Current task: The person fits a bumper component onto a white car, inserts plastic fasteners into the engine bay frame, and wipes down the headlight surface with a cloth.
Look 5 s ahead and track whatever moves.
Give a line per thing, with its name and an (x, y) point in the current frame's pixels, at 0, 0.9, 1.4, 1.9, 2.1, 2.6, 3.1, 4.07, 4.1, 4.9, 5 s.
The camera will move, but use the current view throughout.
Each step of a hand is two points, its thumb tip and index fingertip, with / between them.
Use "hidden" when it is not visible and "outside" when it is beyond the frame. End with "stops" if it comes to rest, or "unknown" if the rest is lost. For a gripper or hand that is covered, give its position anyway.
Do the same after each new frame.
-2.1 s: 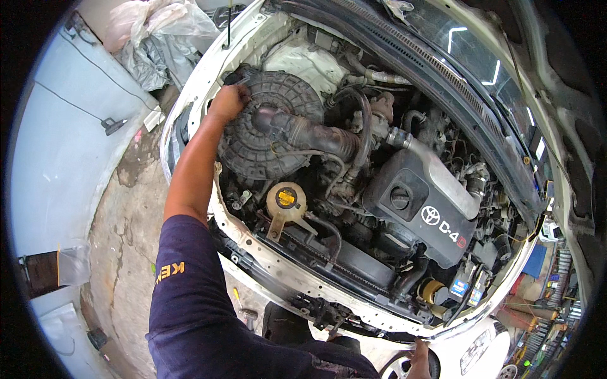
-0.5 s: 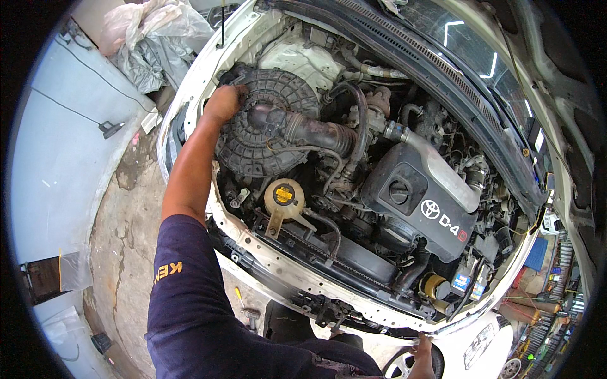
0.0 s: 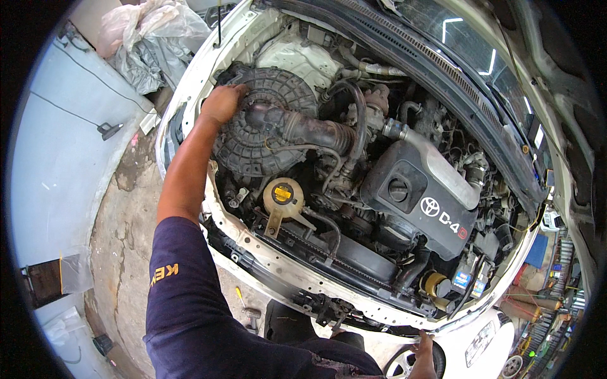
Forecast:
small metal bolt: hidden hidden (381, 362) (410, 378) (419, 376) outside outside (424, 375) (423, 374) hidden hidden
white front bumper: (319, 328) (312, 313) (312, 315) (311, 320) (330, 338) (340, 341) stops
left hand: (237, 98)/(245, 89) (213, 175)/(223, 177) (375, 369)/(378, 362) outside/(407, 376) (415, 378)/(417, 374) outside (425, 378)/(423, 378) (433, 370)/(434, 364) (433, 370)/(434, 363) (425, 369)/(427, 365) (424, 369)/(426, 365)
right hand: (421, 330)/(430, 334) (416, 340)/(428, 335) (415, 344)/(425, 332) (418, 345)/(424, 333) (428, 360)/(431, 348) outside outside (420, 377)/(423, 373) (420, 377)/(423, 373) (418, 374)/(421, 370) (419, 372)/(419, 370)

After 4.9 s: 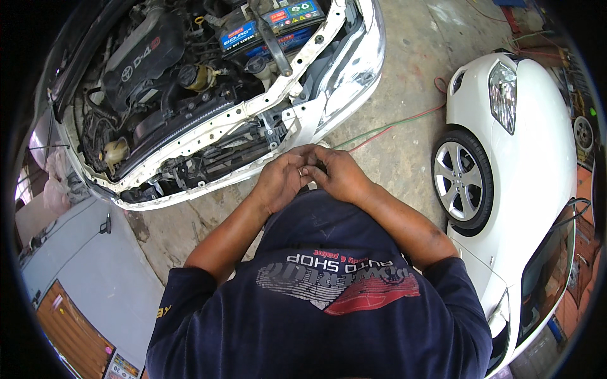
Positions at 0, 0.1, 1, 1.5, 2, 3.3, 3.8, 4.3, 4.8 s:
small metal bolt: hidden hidden hidden hidden hidden (303, 134) (283, 132) hidden hidden
white front bumper: (201, 190) (201, 190) (195, 187) (193, 186) (193, 187) (191, 182) (191, 182) (190, 177) (192, 170)
left hand: (299, 158)/(318, 149) (300, 159)/(319, 151) (303, 111)/(305, 111) (300, 109)/(303, 111) (300, 110)/(303, 110) (300, 145)/(299, 140) (280, 121)/(283, 121) (299, 113)/(306, 113) (296, 112)/(304, 111)
right hand: (309, 172)/(313, 164) (309, 169)/(311, 165) (328, 137)/(327, 135) (320, 116)/(316, 120) (326, 114)/(318, 117) (307, 128)/(301, 131) (320, 128)/(320, 129) (323, 130)/(323, 126) (311, 121)/(311, 117)

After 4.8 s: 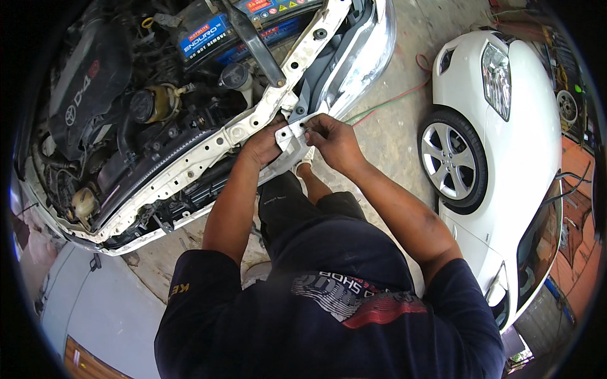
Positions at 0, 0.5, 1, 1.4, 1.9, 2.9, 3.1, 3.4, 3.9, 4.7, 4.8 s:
white front bumper: (178, 224) (177, 227) (176, 228) (178, 226) (174, 227) (170, 229) (170, 229) (171, 229) (167, 231) stops
left hand: (285, 121)/(293, 117) (286, 120)/(298, 122) (281, 122)/(291, 126) (279, 123)/(291, 124) (276, 122)/(292, 120) (289, 134)/(299, 123) stops
right hand: (309, 136)/(308, 130) (307, 133)/(308, 128) (309, 134)/(308, 128) (306, 132)/(308, 127) (306, 129)/(308, 122) (304, 130)/(306, 123) (308, 131)/(311, 124) (301, 128)/(311, 124) stops

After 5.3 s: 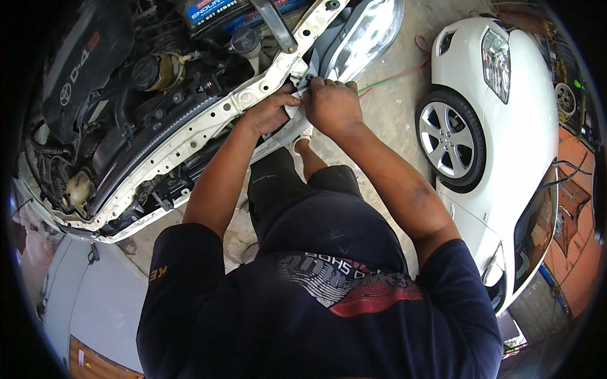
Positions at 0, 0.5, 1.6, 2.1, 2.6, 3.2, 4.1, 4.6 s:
white front bumper: (169, 208) (162, 218) (266, 147) (266, 147) (265, 149) (262, 152) (258, 157) (253, 160)

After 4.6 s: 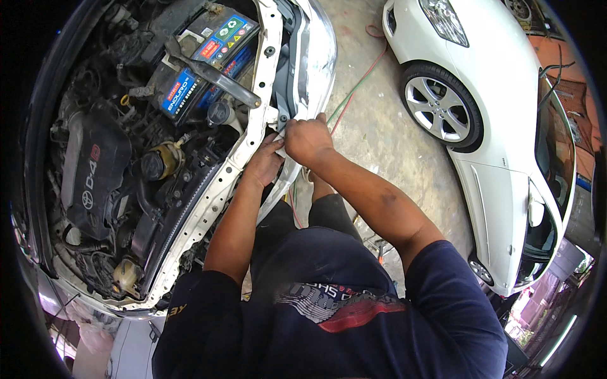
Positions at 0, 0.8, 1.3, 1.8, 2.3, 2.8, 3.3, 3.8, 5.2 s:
white front bumper: (268, 203) (266, 222) (225, 252) (232, 249) (212, 304) (198, 300) (192, 305) (184, 309) (186, 310)
left hand: (281, 139)/(286, 131) (274, 139)/(279, 128) (263, 257)/(256, 251) (309, 290)/(305, 288) (212, 338)/(206, 336) (184, 331)/(179, 328) (174, 308)/(173, 306) (169, 310)/(168, 309) (160, 309)/(157, 310)
right hand: (290, 137)/(296, 131) (279, 138)/(286, 136) (293, 108)/(297, 104) (293, 170)/(298, 164) (199, 302)/(198, 294) (169, 304)/(165, 296) (162, 302)/(163, 299) (162, 299)/(162, 297) (154, 299)/(159, 292)

